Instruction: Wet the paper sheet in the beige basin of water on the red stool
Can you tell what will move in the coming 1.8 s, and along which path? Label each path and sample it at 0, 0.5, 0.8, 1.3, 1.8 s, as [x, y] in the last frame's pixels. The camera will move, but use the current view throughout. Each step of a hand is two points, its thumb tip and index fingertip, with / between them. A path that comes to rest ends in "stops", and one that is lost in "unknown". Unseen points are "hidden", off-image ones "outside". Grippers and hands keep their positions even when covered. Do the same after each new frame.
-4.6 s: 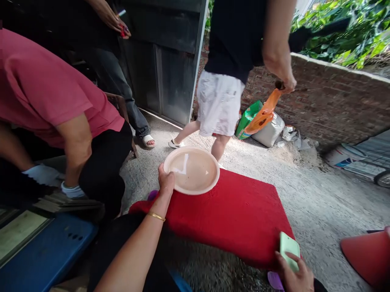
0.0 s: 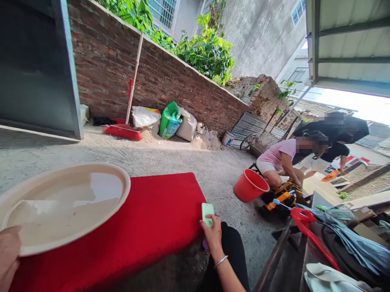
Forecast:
light green scrub brush: [208, 214] outside [206, 206] outside [174, 203]
right hand: [201, 223]/[203, 220] outside [199, 206]/[204, 209] outside [166, 213]/[172, 211]

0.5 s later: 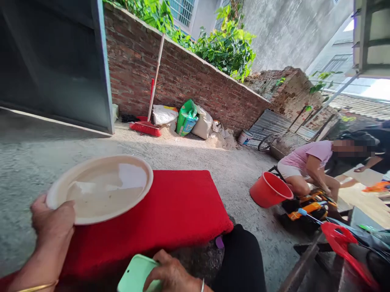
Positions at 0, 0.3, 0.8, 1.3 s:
light green scrub brush: [140, 276] [221, 204] [127, 269] [191, 198]
right hand: outside/[148, 281] [214, 204]/[219, 207] outside/[127, 281] [183, 206]/[188, 205]

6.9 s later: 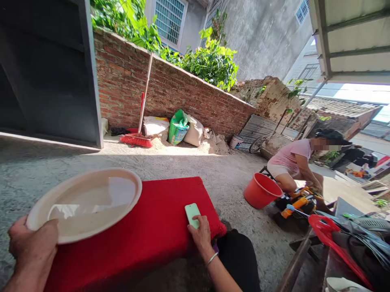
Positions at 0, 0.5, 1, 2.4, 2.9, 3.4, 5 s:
light green scrub brush: [193, 215] [149, 249] [171, 242] [197, 222] [106, 289] [198, 211] [156, 217]
right hand: [188, 228]/[187, 220] [151, 280]/[153, 259] [171, 265]/[171, 252] [194, 232]/[194, 227] outside [191, 215]/[196, 217] [140, 238]/[145, 233]

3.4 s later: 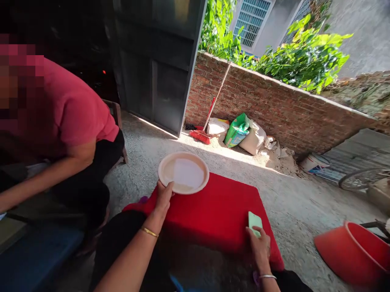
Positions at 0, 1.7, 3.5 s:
light green scrub brush: [255, 223] [216, 205] hidden
left hand: [174, 181]/[168, 178] [174, 182]/[168, 178] [191, 217]/[183, 200]
right hand: [248, 223]/[252, 227] [204, 215]/[206, 212] unknown

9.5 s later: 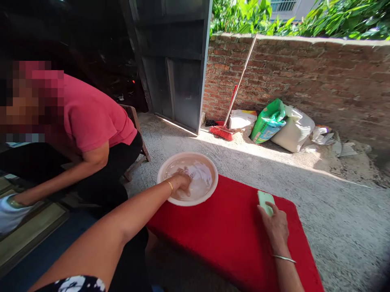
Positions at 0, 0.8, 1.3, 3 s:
light green scrub brush: [266, 202] [290, 200] [232, 182] [259, 211]
right hand: [259, 206]/[265, 205] [282, 197]/[289, 200] [229, 186]/[232, 183] [251, 216]/[257, 214]

